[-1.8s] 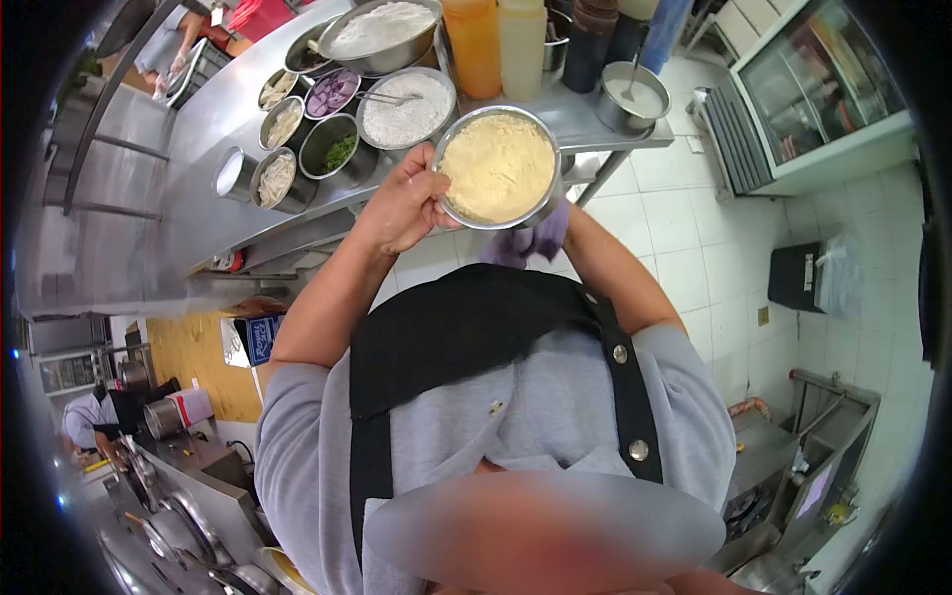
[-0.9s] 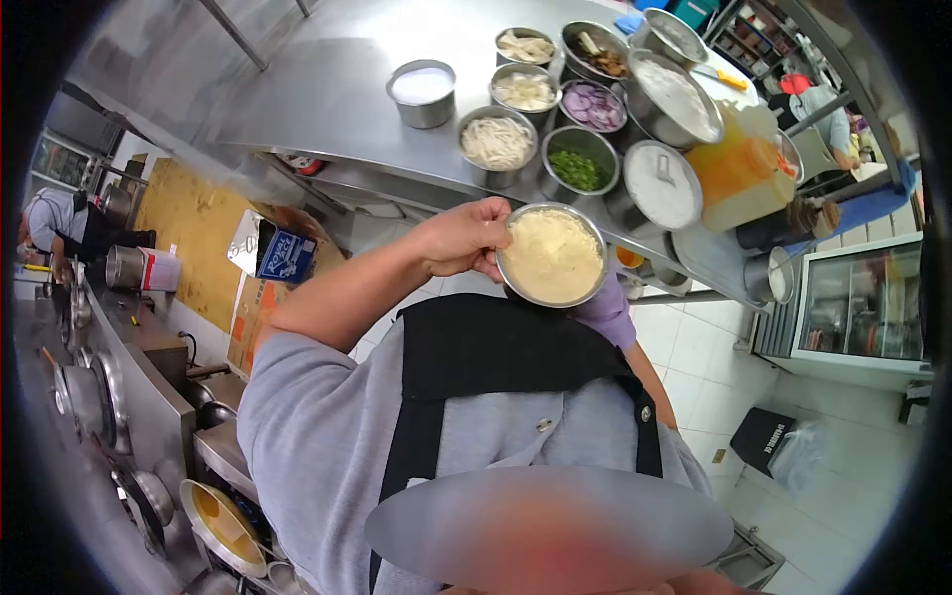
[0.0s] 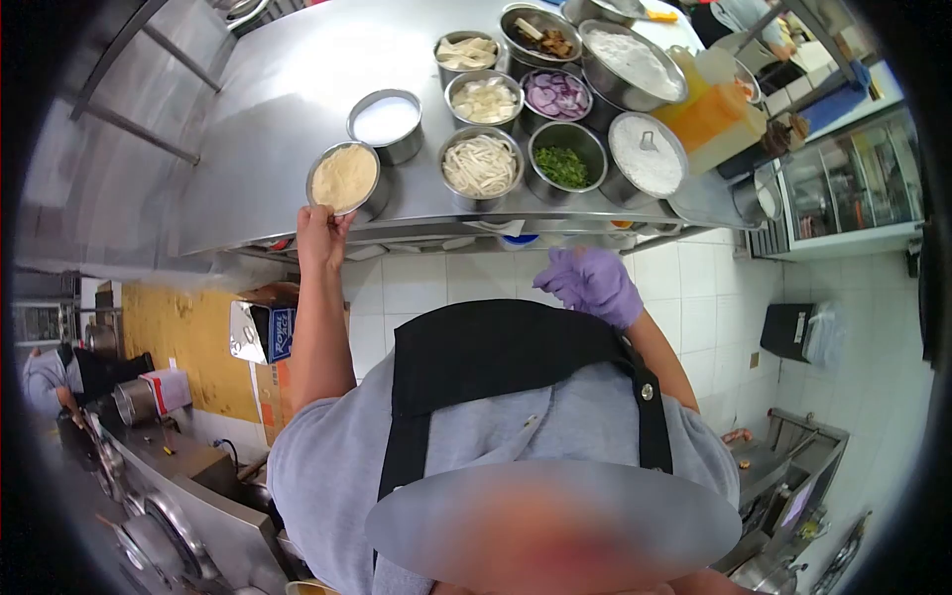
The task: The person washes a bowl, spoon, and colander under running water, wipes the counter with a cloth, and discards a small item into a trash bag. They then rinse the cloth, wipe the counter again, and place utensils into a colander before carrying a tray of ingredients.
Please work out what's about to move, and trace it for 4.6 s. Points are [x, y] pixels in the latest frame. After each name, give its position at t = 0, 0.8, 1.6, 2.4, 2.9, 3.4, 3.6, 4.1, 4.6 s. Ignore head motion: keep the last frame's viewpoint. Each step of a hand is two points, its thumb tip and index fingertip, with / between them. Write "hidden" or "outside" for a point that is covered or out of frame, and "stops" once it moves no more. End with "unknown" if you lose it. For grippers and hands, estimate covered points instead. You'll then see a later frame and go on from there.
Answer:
steel container of yellow powder: [347, 178] [386, 141] stops
steel container of white granules with spoon: [757, 198] [757, 198] [757, 198] [769, 220] [731, 281] [733, 283] [737, 277] [712, 233] [326, 154]
purple cloth: [591, 284] [728, 288] [766, 306] [787, 271] [771, 278] [773, 279] [784, 276] [749, 303] [689, 281]
left hand: [328, 205]/[321, 205] [638, 216]/[641, 193] [760, 191]/[752, 188] [768, 232]/[766, 220] [739, 259]/[740, 252] [730, 274]/[730, 264] [731, 267]/[732, 260] [698, 226]/[701, 211] [294, 181]/[285, 167]
right hand: [568, 258]/[555, 274] [706, 284]/[706, 269] [756, 284]/[753, 276] [783, 240]/[797, 224] [754, 260]/[750, 244] [751, 264]/[757, 241] [758, 297]/[758, 253] [727, 299]/[725, 261] [659, 265]/[670, 257]

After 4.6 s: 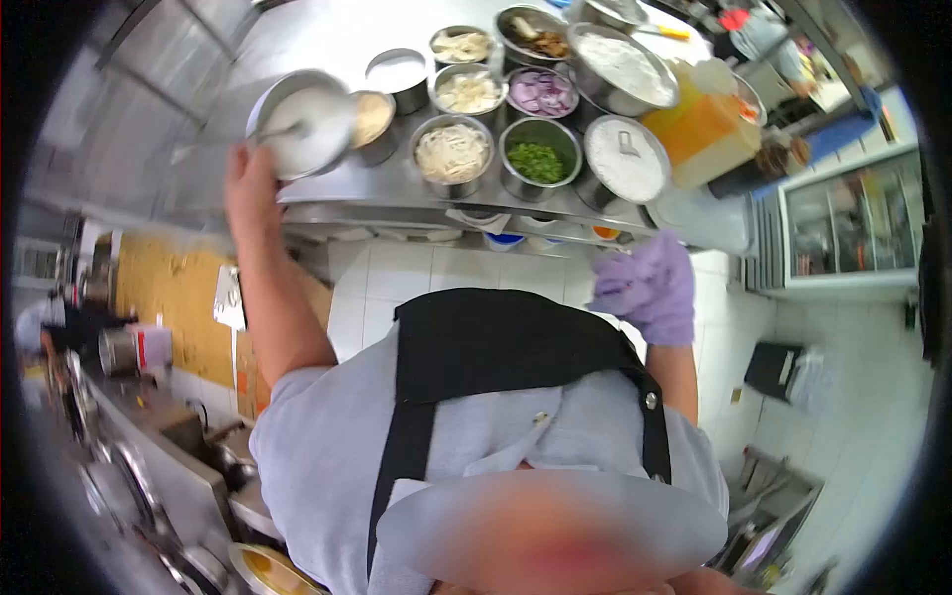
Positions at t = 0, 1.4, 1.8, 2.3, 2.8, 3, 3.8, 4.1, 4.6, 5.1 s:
steel container of white granules with spoon: [302, 126] [326, 109] [326, 109] [326, 109] [326, 109] [326, 109] [326, 109] hidden hidden hidden
purple cloth: [647, 287] [736, 285] [752, 234] [744, 224] [719, 222] stops
steel utensil holder with scissors and knives: [718, 150] [718, 150] [718, 150] [718, 150] [718, 150] [721, 136] [747, 110] [788, 112] [815, 152] [816, 151]
left hand: [269, 148]/[265, 135] [718, 252]/[740, 238] [731, 193]/[717, 180] [730, 206]/[737, 200] [726, 162]/[710, 161] [727, 144]/[727, 153] [739, 127]/[739, 127] [777, 117]/[778, 122] [800, 147]/[802, 155] [805, 138]/[803, 142]
right hand: [615, 267]/[630, 261] [737, 273]/[735, 266] [754, 221]/[755, 214] [757, 236]/[750, 222] [801, 180]/[796, 184] [797, 185]/[791, 188] [748, 228]/[740, 204] [745, 228]/[737, 209] [771, 199]/[796, 182] [760, 173]/[784, 168]

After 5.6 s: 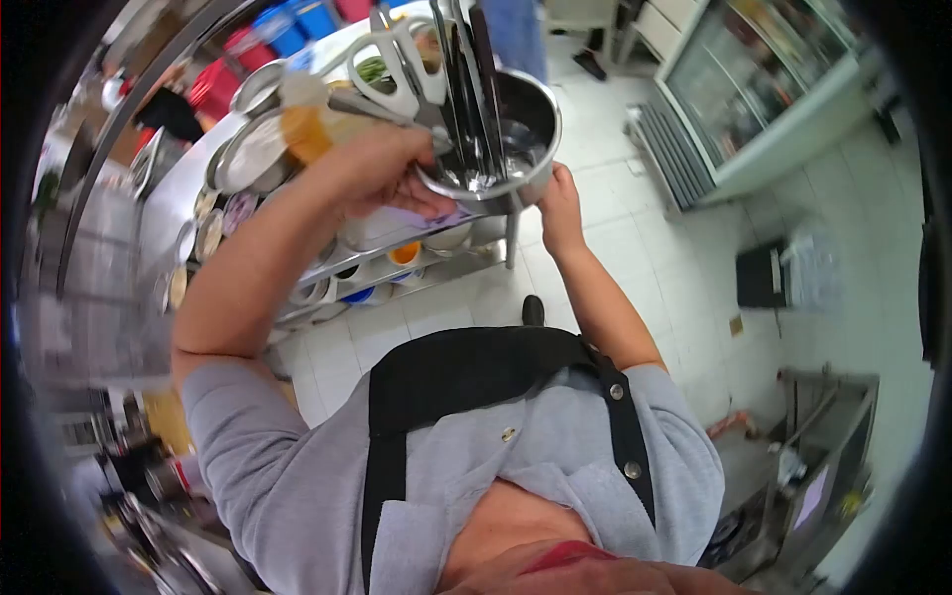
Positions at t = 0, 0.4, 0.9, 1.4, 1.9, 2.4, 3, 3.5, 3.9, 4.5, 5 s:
steel utensil holder with scissors and knives: [491, 141] [719, 273] [823, 346] [854, 341] [867, 379] [878, 418] [842, 437] [833, 444] hidden hidden hidden
left hand: [431, 153]/[442, 169] [682, 257]/[678, 263] [800, 326]/[795, 333] [845, 327]/[840, 331] [863, 365]/[859, 370] [884, 398]/[881, 397] [866, 345]/[866, 344] [859, 343]/[859, 339] [845, 320]/[844, 318] [770, 310]/[762, 312] [714, 320]/[708, 320]
right hand: [544, 170]/[539, 162] [733, 289]/[734, 271] [803, 364]/[818, 354] [844, 348]/[847, 345] [861, 380]/[862, 381] [873, 416]/[873, 417] [842, 430]/[841, 434] [834, 427]/[830, 429] [880, 406]/[878, 408] [789, 266]/[787, 264] [700, 234]/[682, 223]

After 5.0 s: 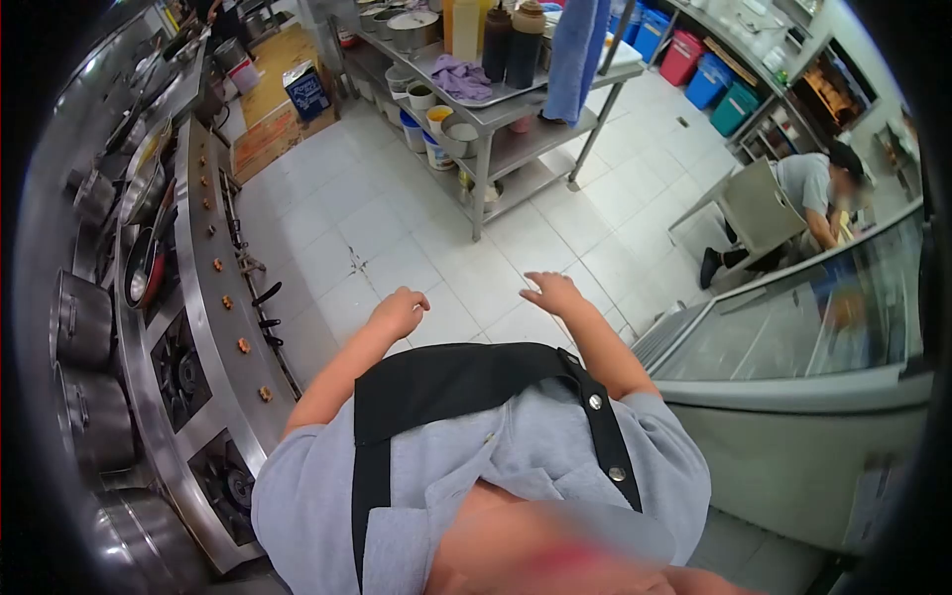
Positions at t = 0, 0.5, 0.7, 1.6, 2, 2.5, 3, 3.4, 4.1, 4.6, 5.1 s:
steel bowl of carrot strips: hidden hidden [560, 34] [569, 20] [573, 15] [589, 17] stops
paper cup of orange slices: hidden hidden [510, 19] [510, 19] [510, 19] [510, 19] [510, 19] [510, 19] outside [533, 15] [538, 10]
left hand: [422, 309]/[424, 308] [406, 193]/[397, 202] [413, 171]/[412, 172] [435, 86]/[425, 90] [432, 84]/[424, 91] [440, 95]/[430, 96] stops
right hand: [524, 296]/[528, 277] [540, 181]/[545, 183] [586, 127]/[587, 129] [577, 50]/[574, 52] [598, 42]/[596, 42] [592, 30]/[596, 34] [547, 24]/[554, 32] [537, 25]/[543, 27] outside/[537, 3] [551, 18]/[554, 26] [556, 16]/[553, 20]

